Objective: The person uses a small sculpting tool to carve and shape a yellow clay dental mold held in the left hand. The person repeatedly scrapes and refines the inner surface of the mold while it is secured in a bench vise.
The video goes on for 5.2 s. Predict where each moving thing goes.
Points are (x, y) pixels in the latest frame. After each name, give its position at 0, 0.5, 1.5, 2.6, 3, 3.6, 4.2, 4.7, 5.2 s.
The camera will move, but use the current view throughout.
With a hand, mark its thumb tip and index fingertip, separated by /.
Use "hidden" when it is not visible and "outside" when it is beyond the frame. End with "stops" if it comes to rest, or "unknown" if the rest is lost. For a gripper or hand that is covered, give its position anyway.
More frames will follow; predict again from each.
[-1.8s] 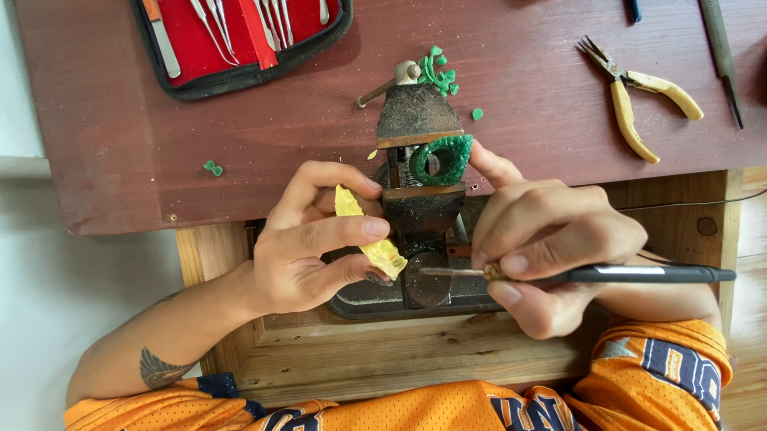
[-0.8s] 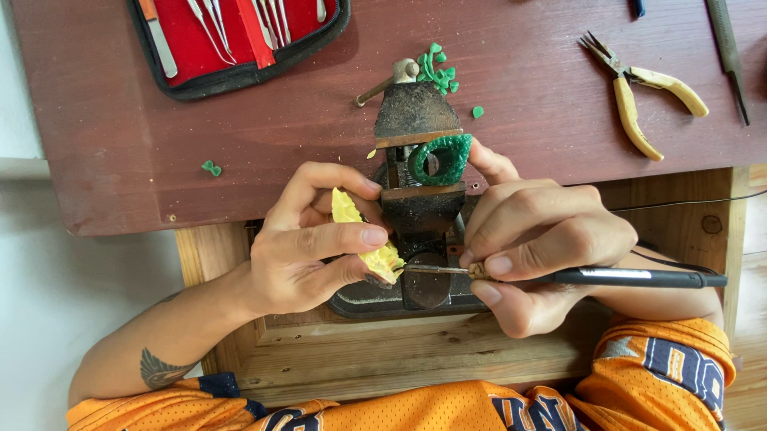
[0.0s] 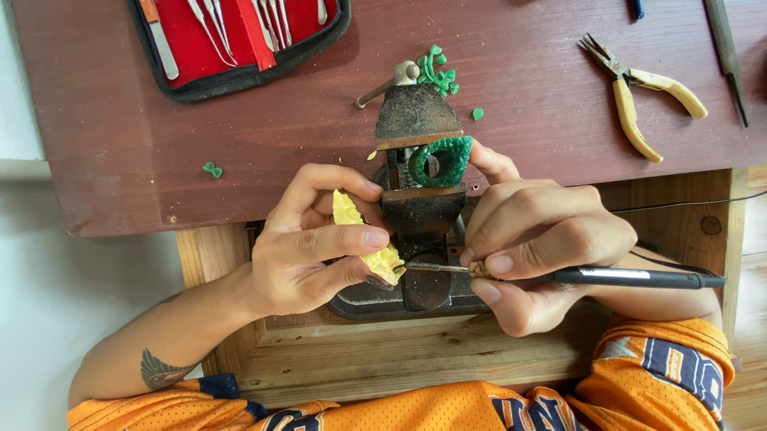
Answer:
black corded wax sculpting pen: (563, 274) (572, 266) (567, 268) (596, 127) stops
left hand: (364, 266)/(380, 238) (365, 267)/(379, 239) (368, 267)/(378, 242) (369, 266)/(379, 239) (371, 266)/(370, 223) (372, 265)/(373, 236) (371, 267)/(376, 236) (372, 266)/(375, 219) (374, 264)/(373, 220)
right hand: (477, 281)/(504, 275) (495, 272)/(518, 264) (486, 267)/(509, 263) (558, 146)/(568, 125) (548, 145)/(561, 121) (547, 143)/(562, 119) (547, 142)/(562, 118) (549, 140)/(561, 119) (558, 143)/(569, 119)

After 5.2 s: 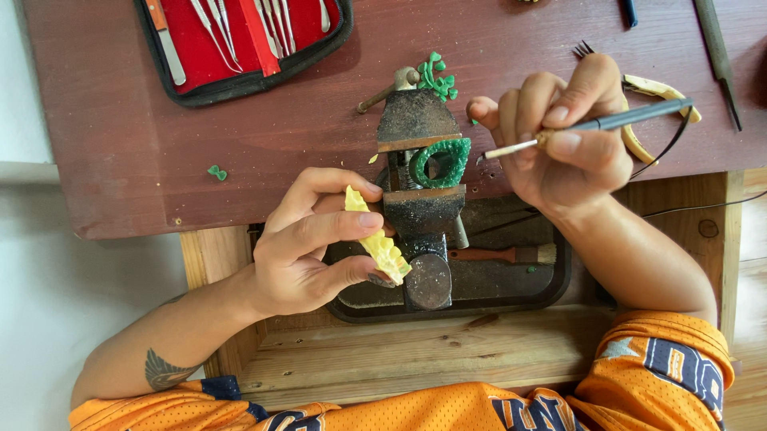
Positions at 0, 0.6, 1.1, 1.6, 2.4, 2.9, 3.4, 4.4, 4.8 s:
black corded wax sculpting pen: (586, 128) (571, 242) (572, 240) (573, 239) (576, 235) (573, 236) (576, 231) stops
right hand: (553, 146)/(564, 123) (493, 260)/(515, 250) (492, 258)/(512, 247) (492, 258)/(512, 247) (498, 256)/(517, 245) (492, 256)/(513, 245) (498, 252)/(515, 236) (494, 254)/(512, 242) (497, 248)/(519, 234)

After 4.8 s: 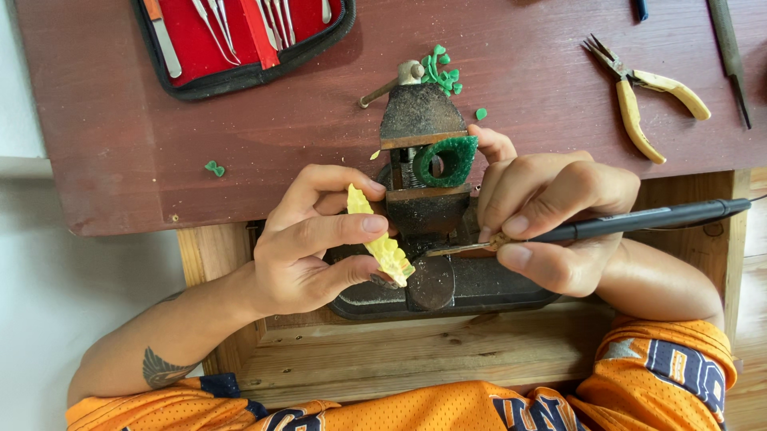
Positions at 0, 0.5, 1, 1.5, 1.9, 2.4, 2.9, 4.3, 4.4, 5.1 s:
yellow dental mold: (379, 237) (369, 234) (371, 258) (325, 242) (326, 245) (335, 242) (354, 244) (374, 257) stops
black corded wax sculpting pen: (585, 230) (609, 122) (599, 123) (599, 123) (600, 122) (600, 122) (599, 121) (586, 236) (583, 233) (576, 233)
left hand: (376, 261)/(379, 226) (370, 273)/(367, 212) (359, 319)/(347, 195) (291, 291)/(344, 203) (270, 290)/(346, 203) (232, 313)/(332, 219) (289, 303)/(338, 244) (364, 250)/(372, 217) stops
right hand: (503, 250)/(526, 235) (576, 147)/(585, 117) (560, 144)/(573, 117) (561, 143)/(574, 116) (559, 144)/(574, 116) (557, 141)/(575, 114) (558, 141)/(574, 115) (499, 249)/(519, 240) (497, 243)/(516, 234) (486, 242)/(503, 237)

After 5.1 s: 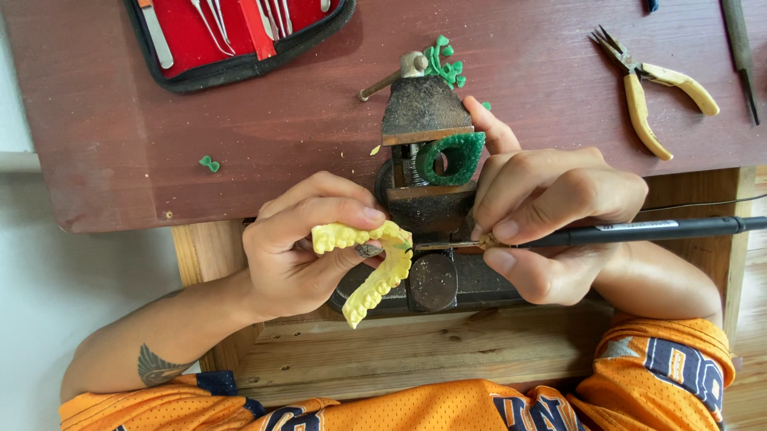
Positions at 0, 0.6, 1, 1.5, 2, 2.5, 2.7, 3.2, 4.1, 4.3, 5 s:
black corded wax sculpting pen: (587, 235) (585, 238) (587, 236) (587, 234) (589, 232) (588, 231) (589, 231) (588, 231) (593, 215) (588, 219) (583, 221)

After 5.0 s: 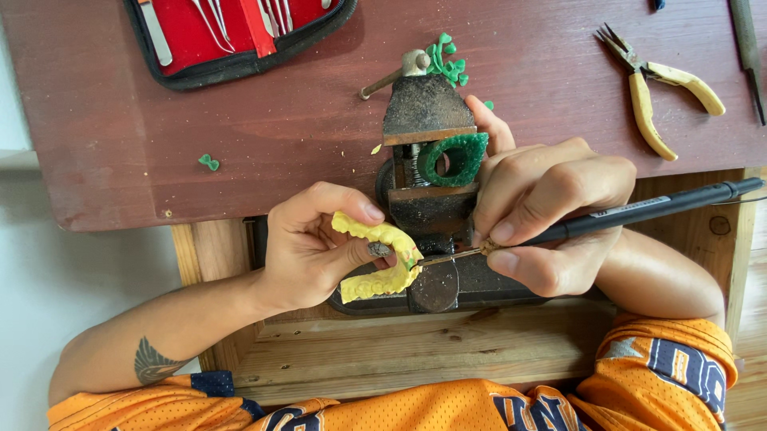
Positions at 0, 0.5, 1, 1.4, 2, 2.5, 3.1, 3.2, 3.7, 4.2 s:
yellow dental mold: (388, 259) (388, 258) (388, 257) (388, 258) (381, 252) (353, 243) (348, 253) (347, 255) (348, 257) (343, 251)
black corded wax sculpting pen: (587, 224) (586, 221) (587, 222) (586, 222) (626, 180) (620, 113) stops
left hand: (379, 249)/(371, 220) (379, 248)/(371, 219) (379, 249)/(371, 220) (380, 250)/(372, 221) (370, 247)/(371, 189) (350, 242)/(345, 193) (352, 247)/(353, 209) (353, 252)/(351, 203) (360, 255)/(358, 211) (349, 246)/(354, 194)
right hand: (489, 250)/(512, 240) (490, 247)/(512, 237) (494, 250)/(512, 238) (491, 246)/(511, 236) (564, 213)/(579, 187) (575, 138)/(592, 107) (577, 136)/(596, 102) stops

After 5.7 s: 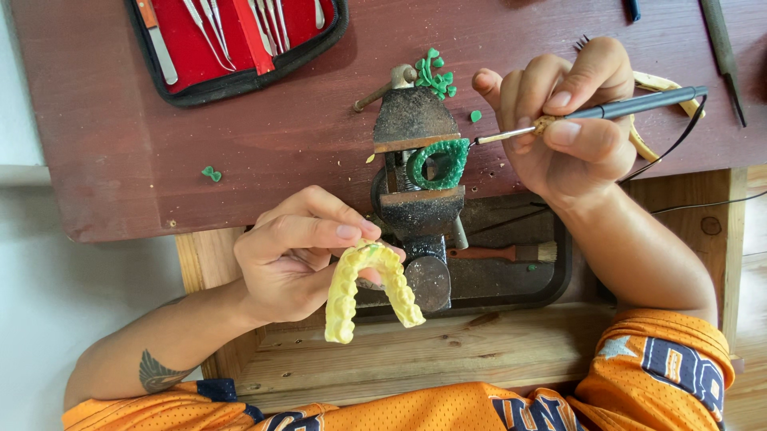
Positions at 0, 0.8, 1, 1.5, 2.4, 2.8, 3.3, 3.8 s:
yellow dental mold: (370, 275) (382, 287) stops
black corded wax sculpting pen: (590, 115) (577, 240) (576, 228) stops
left hand: (370, 273)/(352, 238) (391, 280)/(381, 258) (392, 279)/(383, 253) (388, 278)/(381, 252) (392, 287)/(385, 247) stops
right hand: (552, 136)/(567, 108) (490, 255)/(508, 245) (490, 248)/(507, 238) (478, 247)/(501, 244) (474, 246)/(501, 244) (474, 247)/(499, 245) stops

